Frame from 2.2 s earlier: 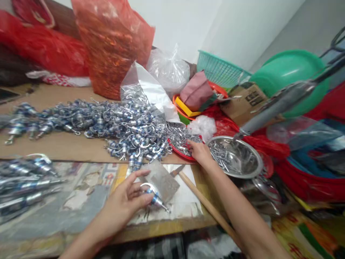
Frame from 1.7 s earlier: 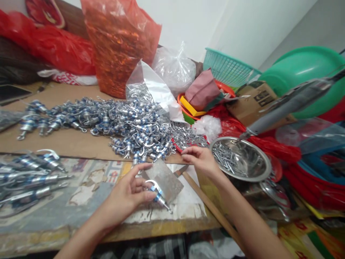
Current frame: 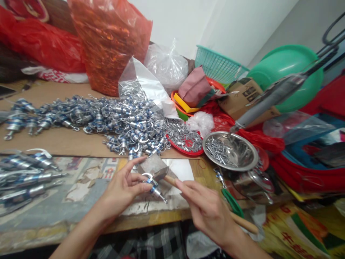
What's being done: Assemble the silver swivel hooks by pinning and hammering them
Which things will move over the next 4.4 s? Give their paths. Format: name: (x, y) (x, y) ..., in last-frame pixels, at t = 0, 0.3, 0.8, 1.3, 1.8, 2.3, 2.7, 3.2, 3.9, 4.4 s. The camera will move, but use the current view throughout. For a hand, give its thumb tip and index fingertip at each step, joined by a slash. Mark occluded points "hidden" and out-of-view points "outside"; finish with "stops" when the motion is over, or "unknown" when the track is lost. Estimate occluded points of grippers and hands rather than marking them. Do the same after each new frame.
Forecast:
wooden-handled hammer: (199, 199) (192, 185) (197, 183) stops
left hand: (155, 183)/(147, 159) (154, 183)/(149, 161) (153, 186)/(154, 187) (152, 186)/(154, 172) (152, 185)/(156, 188) (155, 184)/(156, 186) (157, 186)/(148, 163) stops
right hand: (194, 200)/(177, 182) (186, 183)/(178, 168) (191, 143)/(187, 142) (156, 182)/(151, 181) (163, 196)/(158, 184) (166, 194)/(158, 192) (189, 143)/(183, 137) (185, 140)/(181, 139) (163, 184)/(154, 190) (160, 194)/(153, 194)

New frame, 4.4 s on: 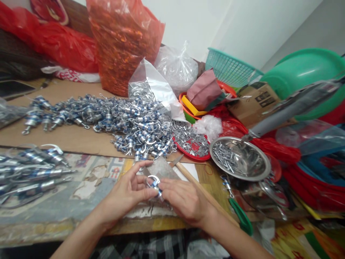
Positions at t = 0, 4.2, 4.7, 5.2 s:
handful of silver swivel hooks: hidden (87, 138) (115, 171) (115, 178)
left hand: (158, 189)/(152, 163) (93, 127)/(88, 127) (115, 157)/(111, 138) (116, 185)/(115, 172)
right hand: (166, 199)/(157, 199) (111, 225)/(107, 210) (188, 147)/(188, 141) (188, 144)/(186, 145)

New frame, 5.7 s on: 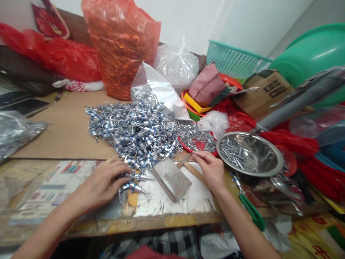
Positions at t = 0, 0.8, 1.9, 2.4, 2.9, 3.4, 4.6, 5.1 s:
silver swivel hook with blue band: (136, 176) (165, 185) (171, 197) (169, 198) (170, 195) (168, 193) (166, 190) (168, 193)
handful of silver swivel hooks: (125, 183) (118, 181) stops
left hand: (129, 178)/(133, 174) (166, 187)/(163, 167) (165, 192)/(168, 190) (164, 190)/(166, 190) (168, 192)/(157, 170) (168, 187)/(158, 164) stops
right hand: (194, 156)/(191, 154) (176, 185)/(177, 176) (178, 209)/(180, 196) (185, 205)/(170, 199) (187, 177)/(182, 175) (201, 147)/(197, 146) (170, 202)/(167, 199) (201, 181)/(199, 172)

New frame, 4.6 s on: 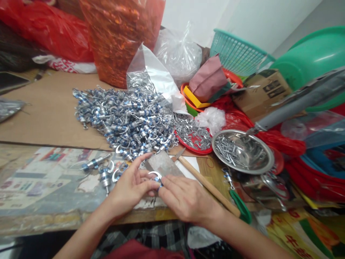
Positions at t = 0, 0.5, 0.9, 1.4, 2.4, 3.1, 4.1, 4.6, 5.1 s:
wooden-handled hammer: (208, 186) (206, 183) (222, 189) (209, 188) (208, 182) stops
silver swivel hook with blue band: (159, 183) (161, 186) (161, 186) (161, 187) (162, 182) (160, 182) (166, 192) (163, 190) (162, 188)
left hand: (161, 181)/(153, 155) (162, 182)/(152, 155) (162, 181)/(151, 155) (161, 181)/(154, 159) (160, 184)/(161, 168) (162, 184)/(166, 181) (162, 185)/(164, 191) (163, 185)/(153, 160) (161, 183)/(151, 156)
right hand: (163, 195)/(159, 192) (194, 175)/(193, 167) (210, 191)/(205, 175) (199, 185)/(195, 170) (173, 169)/(168, 169) (165, 181)/(172, 176) (170, 197)/(166, 192) (198, 143)/(193, 140) (198, 140)/(196, 139)

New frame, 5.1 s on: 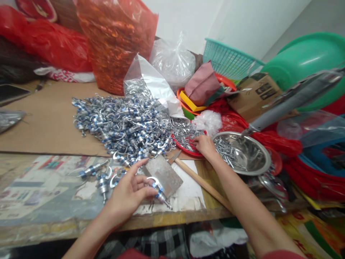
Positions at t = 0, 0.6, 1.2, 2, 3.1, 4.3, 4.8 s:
wooden-handled hammer: (204, 184) (204, 184) (204, 184) (211, 189) (215, 197) (203, 189) (203, 189)
silver swivel hook with blue band: (159, 193) (159, 194) (158, 194) (158, 192) (159, 194) (152, 201) (152, 201)
left hand: (157, 187)/(148, 161) (157, 190)/(151, 163) (157, 190)/(151, 163) (157, 189)/(150, 162) (157, 191)/(151, 161) (145, 205)/(151, 203) (142, 204)/(149, 201)
right hand: (196, 143)/(193, 142) (173, 184)/(160, 189) (156, 183)/(149, 182) (205, 194)/(199, 175) (210, 208)/(200, 192) (190, 144)/(186, 143) (195, 197)/(190, 190)

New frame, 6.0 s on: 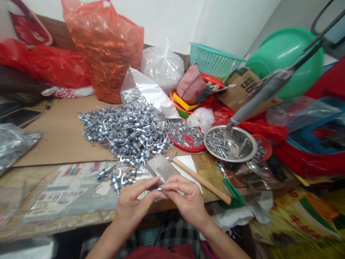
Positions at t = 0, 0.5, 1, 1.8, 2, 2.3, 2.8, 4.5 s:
silver swivel hook with blue band: (160, 189) (164, 186) (164, 184) (160, 181) (160, 181) (160, 182) (159, 182) hidden
left hand: (159, 191)/(162, 181) (161, 184)/(163, 187) (163, 186)/(160, 176) (161, 181)/(151, 161) stops
right hand: (166, 190)/(160, 191) (175, 201)/(164, 196) (168, 192)/(164, 189) (185, 143)/(182, 143) (170, 172)/(165, 172) (160, 176)/(154, 176) (192, 151)/(190, 149) (170, 183)/(172, 162)

